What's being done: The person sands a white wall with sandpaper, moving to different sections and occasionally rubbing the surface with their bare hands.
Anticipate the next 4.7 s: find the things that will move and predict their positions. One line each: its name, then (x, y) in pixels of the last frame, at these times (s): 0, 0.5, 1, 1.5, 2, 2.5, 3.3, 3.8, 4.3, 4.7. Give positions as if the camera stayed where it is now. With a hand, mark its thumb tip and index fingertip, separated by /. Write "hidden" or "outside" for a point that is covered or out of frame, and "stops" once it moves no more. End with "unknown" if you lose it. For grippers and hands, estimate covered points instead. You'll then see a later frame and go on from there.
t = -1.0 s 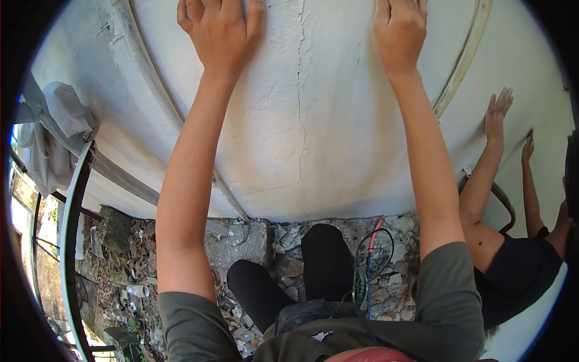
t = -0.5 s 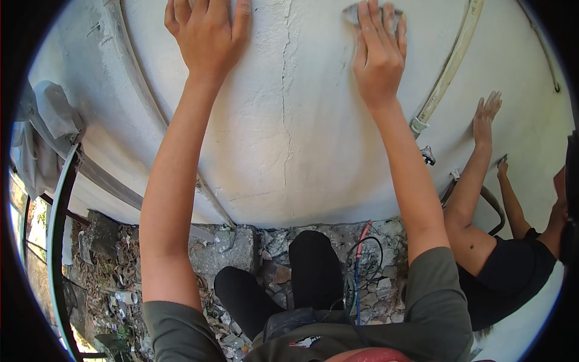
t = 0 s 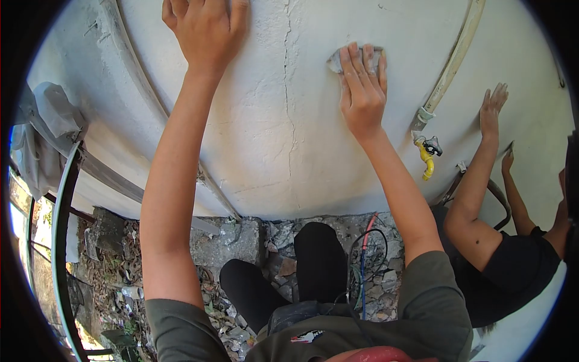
grey piece of sandpaper: (355, 59) (356, 59) (365, 34) (376, 6) outside outside hidden hidden hidden hidden
right hand: (344, 72)/(343, 49) (345, 72)/(342, 49) outside outside outside outside unknown

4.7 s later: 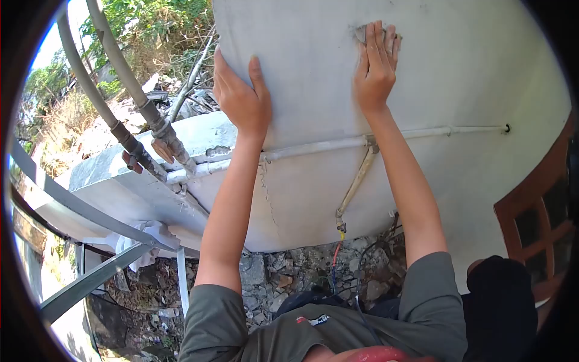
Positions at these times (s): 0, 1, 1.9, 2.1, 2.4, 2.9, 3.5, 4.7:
grey piece of sandpaper: (374, 34) (376, 3) (399, 13) (358, 40) (378, 35) (352, 32) (292, 34) (289, 53)
right hand: (364, 44)/(370, 24) (372, 13)/outside (389, 26)/(389, 5) (347, 53)/(345, 30) (369, 47)/(368, 25) (352, 41)/(346, 20) (300, 40)/(274, 28) (297, 55)/(277, 39)

